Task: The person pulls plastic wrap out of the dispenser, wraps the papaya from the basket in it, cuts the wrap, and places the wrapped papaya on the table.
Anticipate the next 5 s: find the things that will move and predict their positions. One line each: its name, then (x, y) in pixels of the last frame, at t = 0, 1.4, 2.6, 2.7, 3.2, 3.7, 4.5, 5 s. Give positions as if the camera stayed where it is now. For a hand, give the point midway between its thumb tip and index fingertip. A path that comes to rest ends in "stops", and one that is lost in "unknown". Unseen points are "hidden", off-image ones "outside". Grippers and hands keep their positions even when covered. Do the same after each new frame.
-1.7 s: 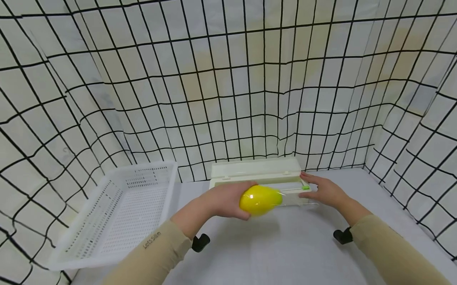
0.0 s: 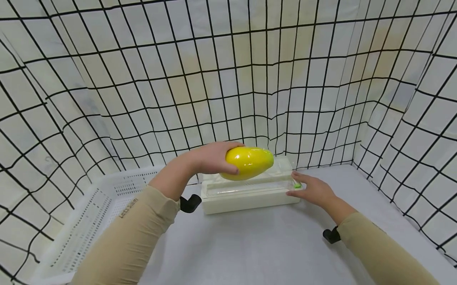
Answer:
yellow papaya: (247, 162) (256, 244) (254, 240) (254, 240) (251, 230) (251, 224) (254, 222) (254, 216)
clear plastic wrap sheet: (251, 176) (253, 220) (260, 221) (260, 221) (262, 215) (265, 214) (269, 217) (268, 213)
left hand: (234, 163) (240, 243) (239, 237) (238, 235) (236, 224) (238, 215) (243, 222) (242, 214)

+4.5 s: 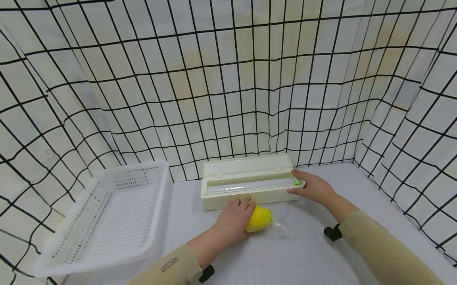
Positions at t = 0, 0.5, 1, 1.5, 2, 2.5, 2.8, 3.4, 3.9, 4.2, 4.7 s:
yellow papaya: (253, 219) (253, 212) (249, 195) (245, 187) (242, 175) (244, 191) (247, 216) (249, 232) (249, 230) (248, 228) (244, 229)
clear plastic wrap sheet: (268, 214) (267, 208) (266, 196) (260, 189) (255, 182) (255, 194) (259, 213) (257, 217) (259, 217) (256, 217) (250, 218)
left hand: (243, 218) (242, 211) (242, 194) (239, 185) (237, 172) (238, 190) (242, 214) (243, 230) (245, 226) (242, 221) (239, 221)

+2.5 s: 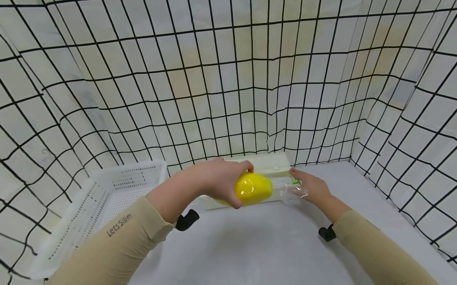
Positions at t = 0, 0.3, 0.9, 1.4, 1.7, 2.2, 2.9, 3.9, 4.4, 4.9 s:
yellow papaya: (250, 188) (251, 213) (251, 230) (251, 228) (249, 226) (245, 227) (248, 231) (259, 233) stops
clear plastic wrap sheet: (269, 189) (270, 209) (262, 215) (263, 216) (261, 214) (258, 213) (256, 214) (277, 216) stops
left hand: (238, 189) (242, 213) (242, 229) (244, 225) (241, 220) (238, 220) (239, 224) (265, 183) (278, 180) (284, 183)

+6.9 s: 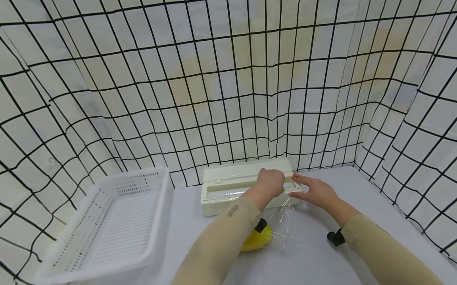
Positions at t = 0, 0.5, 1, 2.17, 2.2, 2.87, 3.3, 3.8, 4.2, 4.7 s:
clear plastic wrap sheet: (276, 222) (276, 222) (276, 222) (276, 222) (276, 222) (276, 222) (276, 222) (276, 222) (249, 223) (249, 222)
green slide cutter: hidden hidden hidden (252, 193) (252, 193) (215, 198) (205, 199) hidden hidden hidden
left hand: (270, 187) (269, 186) (266, 186) (238, 192) (238, 192) (203, 197) (192, 201) (205, 202) stops
right hand: (282, 185) (281, 185) (282, 185) (282, 185) (282, 186) (282, 186) (282, 186) (282, 186) (285, 184) (280, 197)

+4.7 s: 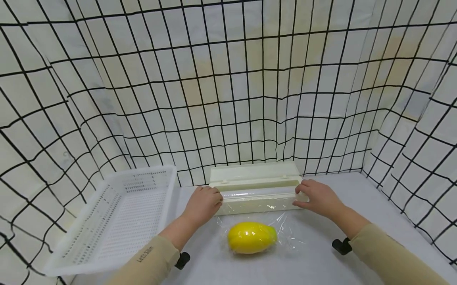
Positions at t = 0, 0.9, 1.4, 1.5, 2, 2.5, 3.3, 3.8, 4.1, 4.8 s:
yellow papaya: (252, 237) (252, 237) (252, 237) (252, 237) (252, 237) (252, 244) (253, 249) (253, 245) stops
clear plastic wrap sheet: (256, 223) (257, 223) (256, 227) (256, 227) (258, 232) (258, 242) (259, 247) (258, 244) stops
left hand: (213, 201) (211, 208) (209, 210) (209, 211) (208, 219) (206, 237) (210, 255) (209, 249) (206, 244) (222, 226)
right hand: (287, 200) (284, 201) (286, 204) (287, 205) (294, 214) (299, 234) (297, 247) (296, 245) (297, 243) (292, 251)

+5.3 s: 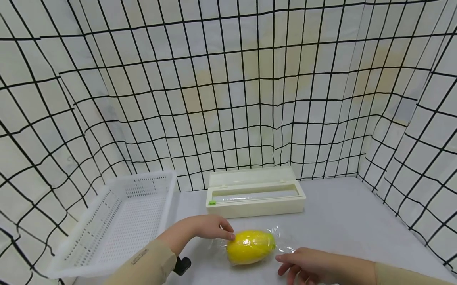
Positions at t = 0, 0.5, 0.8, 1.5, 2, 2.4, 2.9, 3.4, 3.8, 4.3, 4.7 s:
yellow papaya: (251, 247) (250, 247) (251, 248) (257, 241) (257, 237) stops
clear plastic wrap sheet: (254, 245) (253, 246) (253, 246) (257, 240) (257, 242) (256, 242) (256, 242) (256, 238) stops
left hand: (225, 237) (225, 243) (226, 247) (237, 253) (240, 255) (233, 253) (229, 254) (237, 264) (237, 266) (241, 261) (243, 258)
right hand: (270, 264) (261, 255) (259, 247) (258, 227) (255, 223) (259, 218) (265, 242) (258, 273) (259, 271) (256, 264) (252, 261)

